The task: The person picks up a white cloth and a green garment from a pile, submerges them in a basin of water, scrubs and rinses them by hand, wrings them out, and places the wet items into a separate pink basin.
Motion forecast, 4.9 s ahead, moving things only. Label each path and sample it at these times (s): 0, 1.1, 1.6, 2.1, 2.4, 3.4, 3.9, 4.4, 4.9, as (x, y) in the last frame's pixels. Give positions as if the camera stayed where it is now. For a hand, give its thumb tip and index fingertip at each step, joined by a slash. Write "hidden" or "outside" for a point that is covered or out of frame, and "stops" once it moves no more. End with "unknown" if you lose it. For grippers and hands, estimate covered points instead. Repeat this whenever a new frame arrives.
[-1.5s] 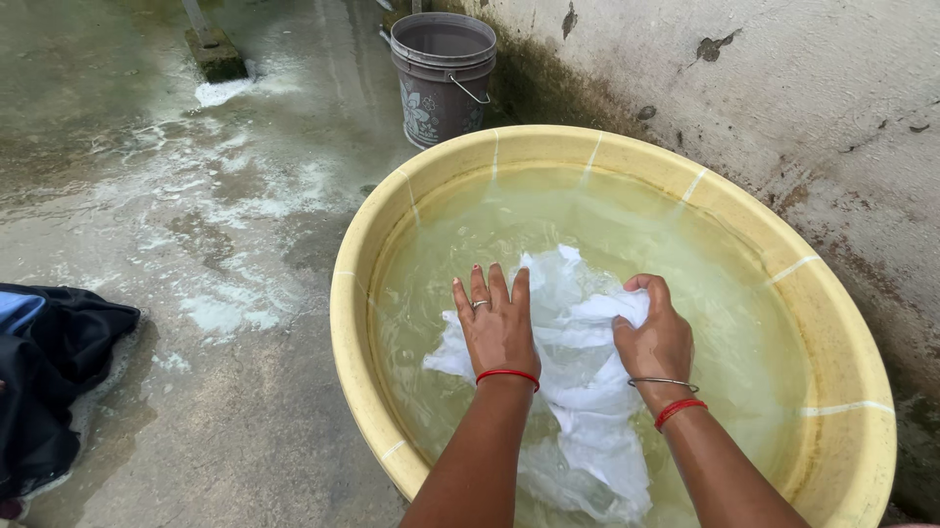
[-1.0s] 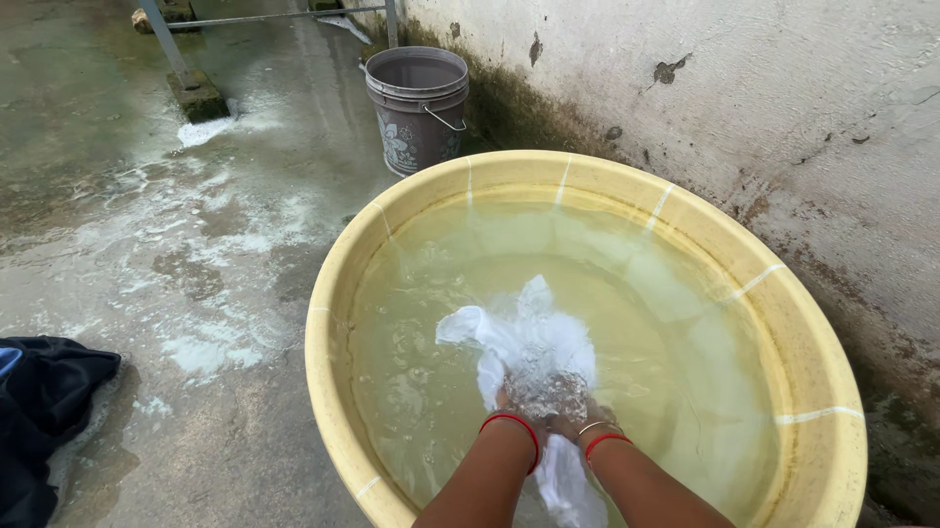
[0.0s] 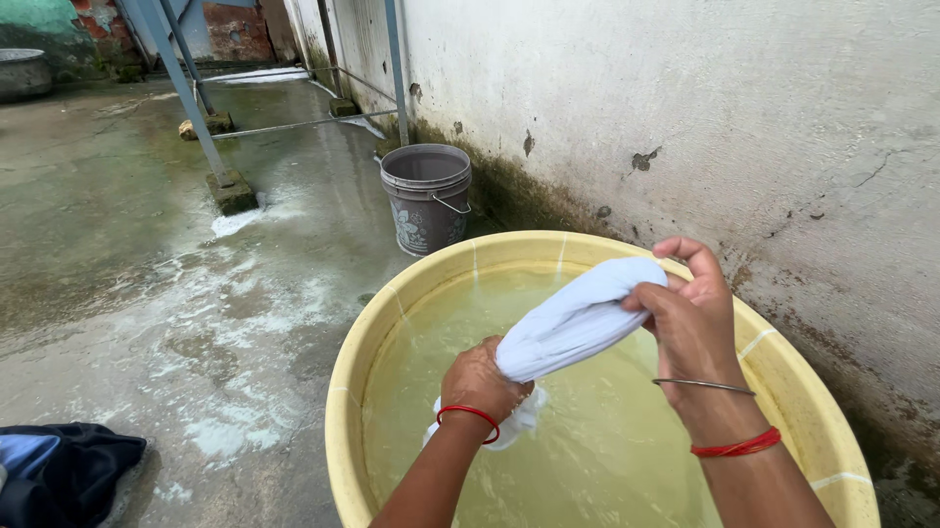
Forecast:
small white cloth: (566, 326) (495, 481) (530, 405) (518, 464) outside (381, 425) outside outside (458, 495)
left hand: (531, 373)/(512, 353) (507, 519)/(505, 493) (529, 357)/(523, 335) (437, 348)/(421, 380) (238, 453)/(408, 311) (407, 370)/(372, 381) (393, 408)/(427, 321) (553, 476)/(526, 445) (430, 421)/(415, 437)
right hand: (633, 294)/(657, 246) outside/(541, 493) (573, 387)/(538, 349) (513, 446)/(453, 409) (486, 495)/(361, 523) (390, 525)/(447, 410) (498, 525)/(409, 525) outside/(478, 523) outside/(491, 457)

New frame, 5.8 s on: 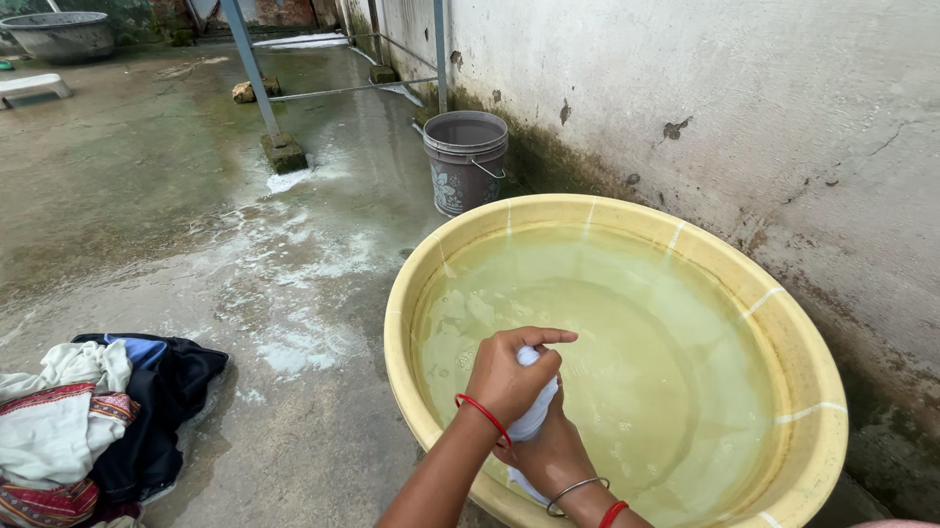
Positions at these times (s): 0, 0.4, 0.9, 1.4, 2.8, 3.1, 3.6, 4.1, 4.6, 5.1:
small white cloth: (535, 399) (543, 406) outside outside hidden hidden hidden hidden hidden hidden
large white shirt: hidden hidden hidden hidden outside outside (175, 328) (565, 334) (601, 365) (616, 361)
left hand: (550, 359)/(569, 340) (531, 345)/(540, 324) outside/(868, 519) outside outside outside outside (436, 260)/(429, 236) (535, 315)/(524, 289) (608, 416)/(596, 363)
right hand: (492, 440)/(542, 374) (534, 431)/(565, 372) outside outside outside outside (140, 247)/(200, 185) (600, 276)/(614, 215) (632, 293)/(622, 272) (642, 398)/(638, 361)

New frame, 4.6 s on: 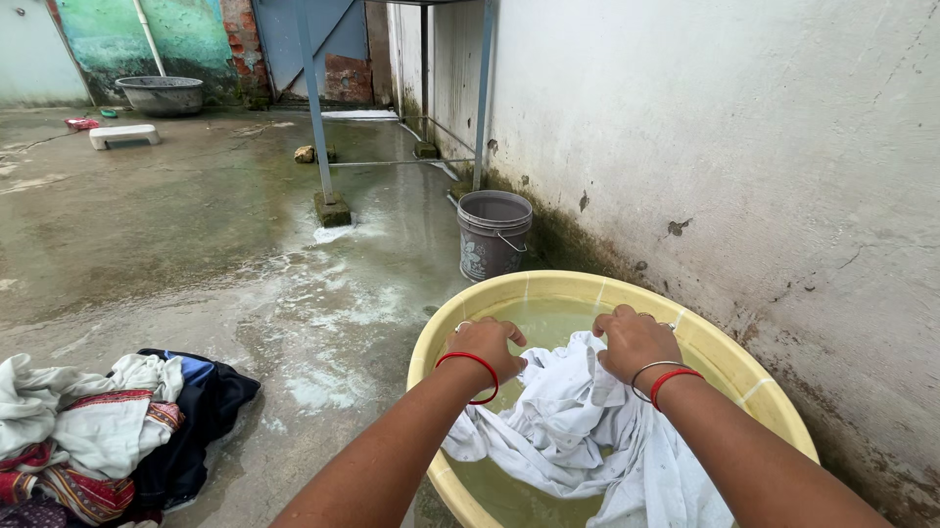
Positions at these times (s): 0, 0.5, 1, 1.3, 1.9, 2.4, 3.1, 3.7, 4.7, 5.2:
large white shirt: (580, 418) (598, 417) (580, 424) (598, 410) (584, 378) (578, 379) (576, 392) (576, 431) (565, 419) (510, 415)
left hand: (524, 366)/(518, 345) (583, 464)/(580, 419) (559, 474)/(552, 455) (558, 389)/(550, 390) (566, 381)/(571, 373) (546, 413)/(557, 414) (573, 405)/(574, 350) (542, 414)/(539, 407) (545, 401)/(543, 381) (559, 406)/(531, 360)
right hand: (605, 356)/(599, 339) (617, 454)/(619, 423) (580, 497)/(585, 467) (614, 411)/(632, 417) (604, 426)/(603, 397) (589, 421)/(577, 396) (606, 449)/(597, 433) (654, 396)/(656, 401) (655, 383)/(652, 387) (577, 458)/(566, 418)

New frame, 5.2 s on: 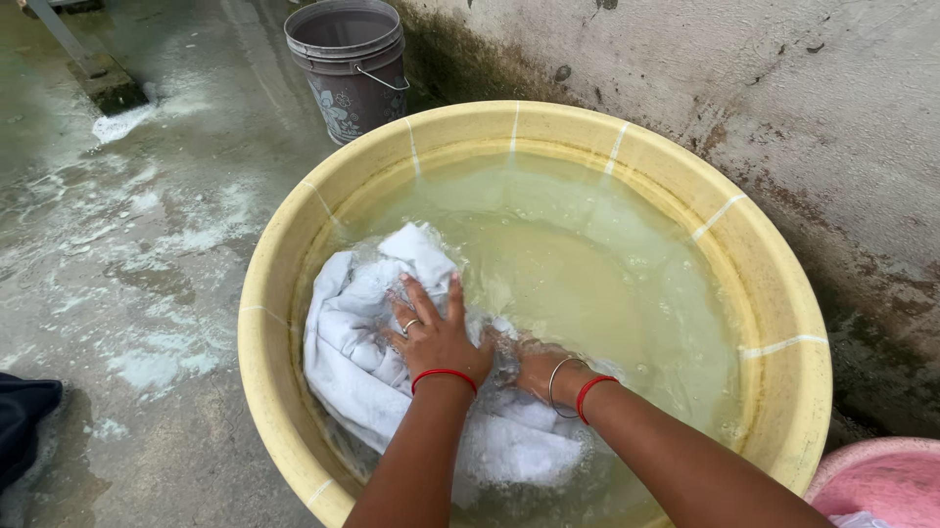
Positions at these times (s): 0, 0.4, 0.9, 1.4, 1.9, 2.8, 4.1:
large white shirt: (419, 359) (429, 347) (437, 363) (431, 332) (428, 316) (433, 279) outside
left hand: (485, 334)/(430, 275) (493, 378)/(493, 323) (455, 443)/(426, 326) (425, 370)/(445, 328) (418, 364)/(452, 279) (467, 418)/(477, 294) unknown
right hand: (522, 384)/(499, 330) (528, 358)/(534, 348) (510, 377)/(505, 365) (519, 430)/(490, 401) (558, 352)/(534, 338) (540, 354)/(523, 354) (460, 138)/(600, 58)

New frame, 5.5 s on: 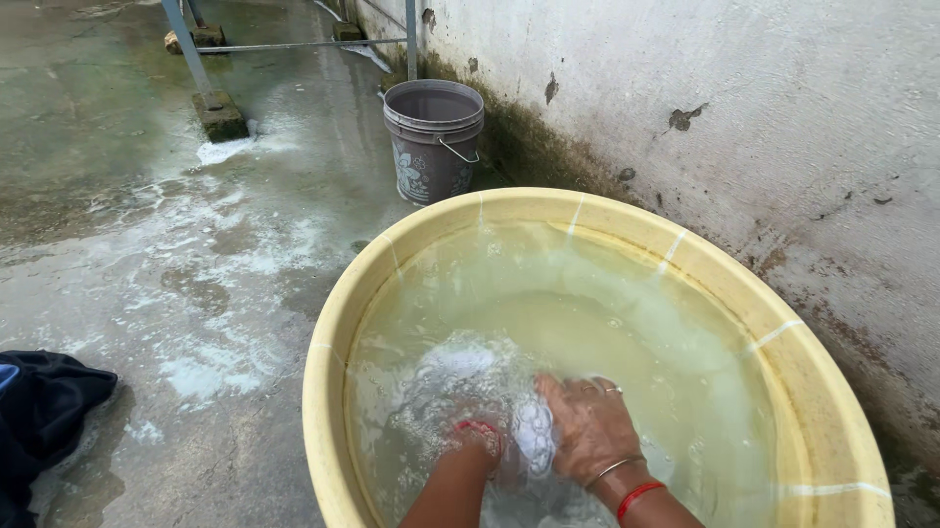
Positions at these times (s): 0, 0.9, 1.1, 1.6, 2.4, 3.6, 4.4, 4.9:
large white shirt: (499, 411) (559, 373) (565, 384) (517, 386) (478, 395) (513, 377) (584, 409) (593, 300)
left hand: (508, 432)/(499, 391) (527, 417)/(572, 375) (481, 370)/(484, 325) (577, 473)/(590, 404) (533, 439)/(527, 407) (560, 456)/(546, 360) (559, 525)/(538, 352) (566, 361)/(511, 298)
right hand: (566, 438)/(544, 389) (630, 409)/(639, 373) (673, 400)/(712, 351) (609, 498)/(609, 460) (567, 449)/(568, 419) (577, 432)/(584, 408) (604, 380)/(613, 325) (694, 243)/(758, 170)

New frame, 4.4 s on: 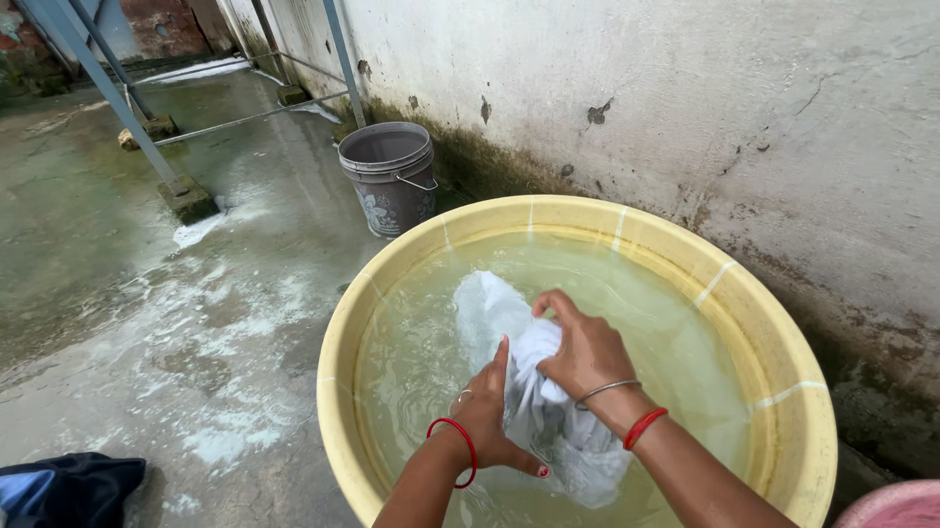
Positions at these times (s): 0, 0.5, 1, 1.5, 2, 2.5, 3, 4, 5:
large white shirt: (536, 381) (517, 293) (504, 416) (492, 418) (471, 361) (461, 383) (456, 409) (517, 325) (456, 366)
left hand: (540, 483)/(498, 349) (517, 348)/(466, 309) (495, 414)/(498, 392) (490, 459)/(483, 385) (452, 331)/(441, 297) (440, 298)/(399, 317) (419, 317)/(443, 300) (496, 409)/(441, 327) (419, 364)/(452, 351)
right hand: (546, 355)/(544, 310) (553, 235)/(584, 178) (552, 463)/(544, 362) (523, 424)/(525, 376) (511, 370)/(505, 274) (456, 377)/(447, 375) (469, 424)/(447, 428) (531, 288)/(516, 285) (470, 441)/(492, 308)

